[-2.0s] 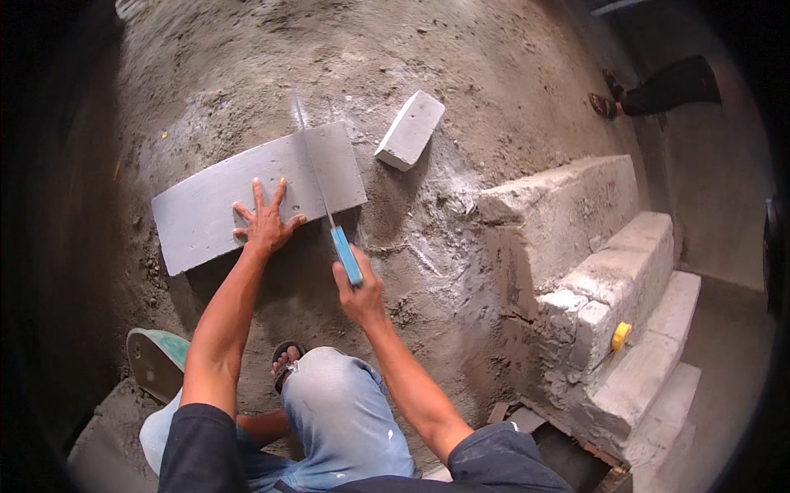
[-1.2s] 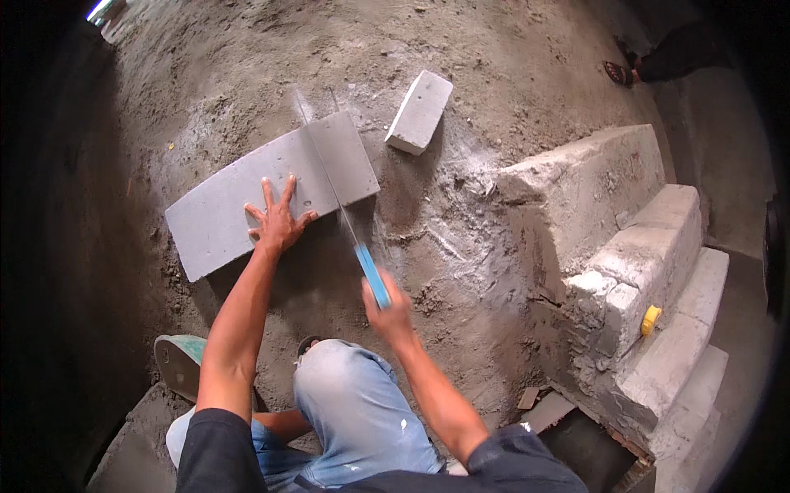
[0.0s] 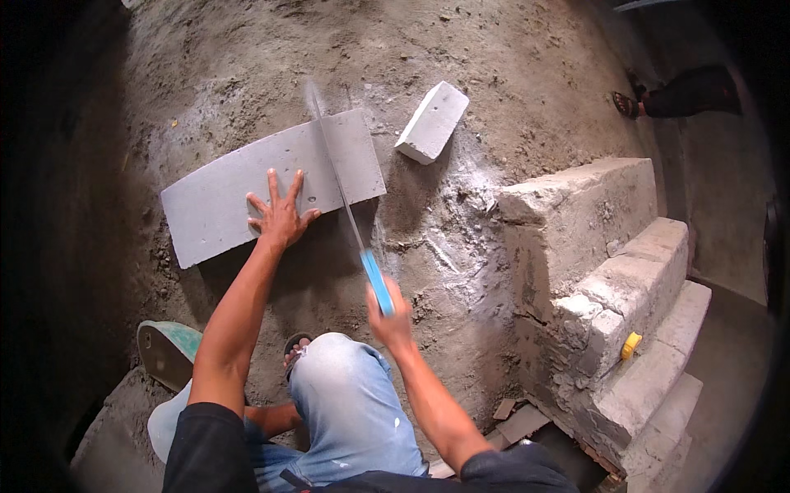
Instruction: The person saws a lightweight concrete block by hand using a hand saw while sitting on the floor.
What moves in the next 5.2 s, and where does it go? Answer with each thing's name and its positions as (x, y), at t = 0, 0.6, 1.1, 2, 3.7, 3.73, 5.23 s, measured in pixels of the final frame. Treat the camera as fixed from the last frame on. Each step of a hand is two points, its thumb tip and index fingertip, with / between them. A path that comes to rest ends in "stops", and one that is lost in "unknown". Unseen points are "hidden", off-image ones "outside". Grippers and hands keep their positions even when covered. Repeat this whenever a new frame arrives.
hand saw with blue handle: (359, 242) (363, 264) (351, 206) (361, 258) (353, 229) stops
right hand: (368, 294)/(378, 277) (374, 312)/(384, 293) (363, 256)/(370, 239) (372, 304)/(381, 285) (357, 278)/(368, 260) stops

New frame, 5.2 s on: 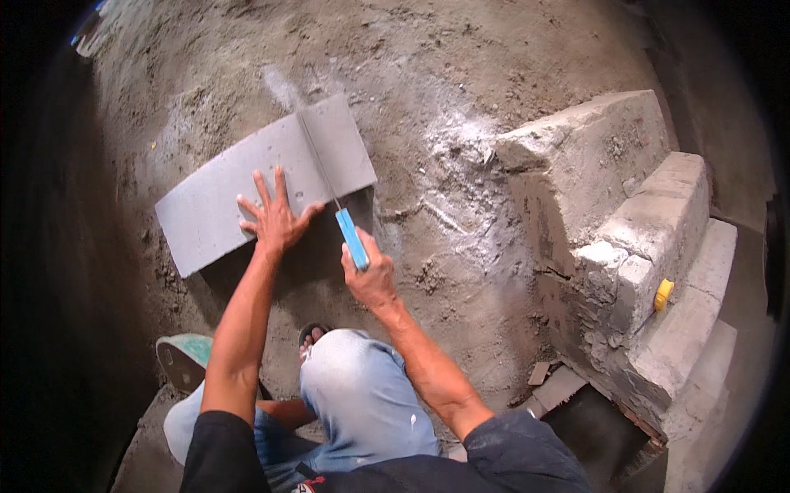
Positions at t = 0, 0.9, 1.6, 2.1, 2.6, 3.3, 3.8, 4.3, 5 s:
hand saw with blue handle: (337, 202) (362, 264) (344, 229) (372, 263) (332, 177) (328, 191) (356, 245) (363, 245) (367, 265)
right hand: (351, 258)/(361, 238) (370, 298)/(377, 279) (361, 274)/(369, 255) (379, 296)/(387, 275) (356, 234)/(361, 218) (343, 240)/(353, 216) (368, 283)/(376, 260) (371, 285)/(380, 261) (378, 295)/(385, 274)

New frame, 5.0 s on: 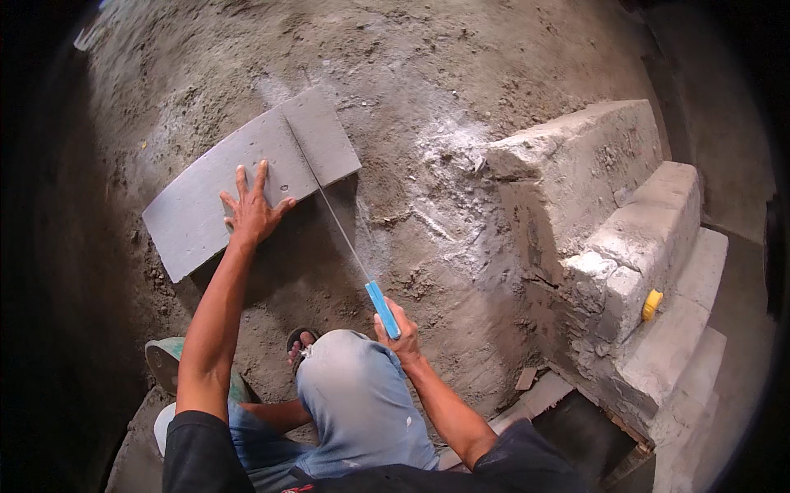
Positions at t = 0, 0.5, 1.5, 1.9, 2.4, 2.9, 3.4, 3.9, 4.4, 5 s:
hand saw with blue handle: (363, 271) (342, 205) (360, 249) (349, 228) (422, 310) (492, 296) (498, 268) (497, 273) (492, 277) (488, 279)
small gray concrete block piece: hidden hidden hidden hidden (325, 133) (325, 133) (317, 122) (329, 117) (313, 119) (310, 111)
left hand: (293, 203)/(268, 163) (297, 202)/(273, 161) (295, 203)/(271, 163) (293, 204)/(268, 164) (290, 199)/(261, 158) (321, 175)/(316, 125) (349, 185)/(370, 143) (348, 166)/(371, 136) (369, 160)/(363, 133) (328, 90)/(300, 82)
right hand: (373, 301)/(381, 281) (360, 262)/(368, 242) (372, 290)/(382, 270) (368, 284)/(377, 263) (448, 378)/(459, 361) (507, 341)/(512, 339) (517, 307)/(533, 298) (515, 308)/(530, 301) (508, 313)/(527, 305) (515, 328)/(533, 323)

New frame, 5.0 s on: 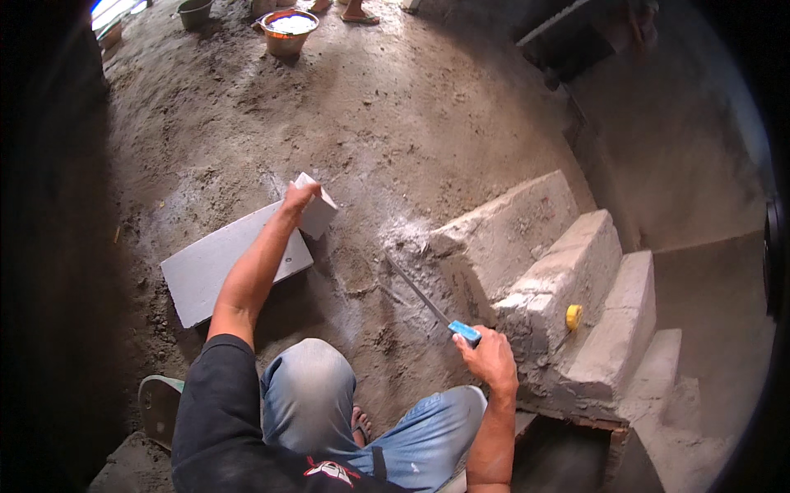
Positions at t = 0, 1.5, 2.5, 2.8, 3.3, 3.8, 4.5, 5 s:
hand saw with blue handle: (436, 311) (455, 323) (456, 326) (455, 326) (456, 326) (454, 326) (441, 304) (302, 302)
small gray concrete block piece: (315, 207) (314, 235) (302, 236) (298, 233) (298, 233) (301, 234) (312, 237) (287, 231)
left hand: (322, 193)/(297, 184) (304, 249)/(261, 225) (286, 239)/(263, 237) (287, 229)/(262, 219) (294, 233)/(254, 217) (297, 233)/(256, 214) (293, 227)/(284, 211) (355, 261)/(326, 225)
right hand: (459, 337)/(473, 337) (466, 362)/(475, 356) (465, 362)/(473, 357) (465, 362)/(473, 357) (466, 361)/(475, 356) (465, 361)/(474, 356) (454, 355)/(466, 340) (312, 331)/(318, 314)

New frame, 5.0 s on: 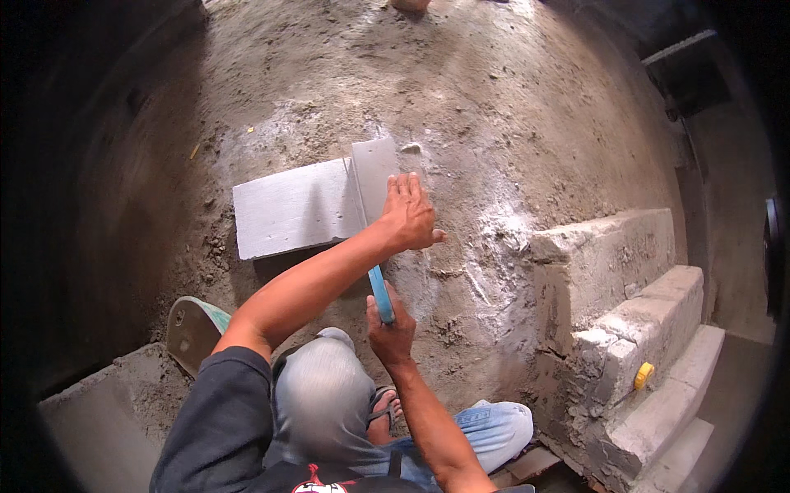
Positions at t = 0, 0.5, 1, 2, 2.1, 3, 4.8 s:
hand saw with blue handle: (373, 265) (374, 268) (374, 273) (372, 274) (375, 275) (338, 284) (383, 250)
small gray concrete block piece: (378, 180) (382, 179) (383, 181) (382, 183) (381, 182) (373, 175) (439, 164)
left hand: (445, 236)/(423, 188) (425, 236)/(399, 195) (426, 241)/(399, 199) (422, 249)/(399, 201) (421, 250)/(398, 205) (381, 226)/(406, 204) (315, 252)/(318, 218)
right hand: (373, 301)/(387, 283) (372, 294)/(384, 278) (367, 290)/(379, 274) (367, 288)/(378, 275) (370, 296)/(380, 283) (362, 351)/(367, 330) (388, 304)/(402, 291)

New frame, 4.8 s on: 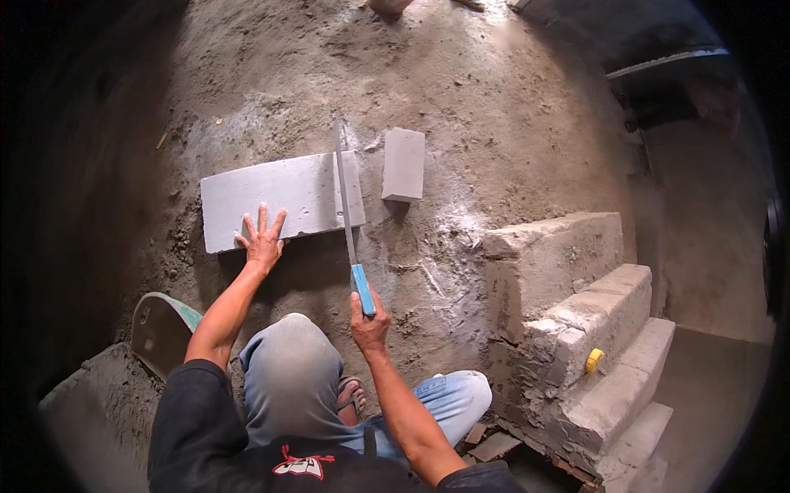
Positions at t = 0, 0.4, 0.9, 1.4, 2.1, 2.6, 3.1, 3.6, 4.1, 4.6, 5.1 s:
hand saw with blue handle: (351, 244) (337, 222) (336, 217) (333, 213) (338, 214) (335, 216) (337, 234) (335, 206) (338, 235) (336, 211) (339, 237)
right hand: (356, 296)/(368, 283) (344, 270)/(355, 256) (345, 261)/(354, 253) (344, 253)/(353, 248) (346, 247)/(354, 242) (343, 254)/(351, 247) (345, 272)/(352, 265) (346, 249)/(351, 247) (348, 274)/(353, 267) (344, 250)/(353, 240) (347, 280)/(353, 272)

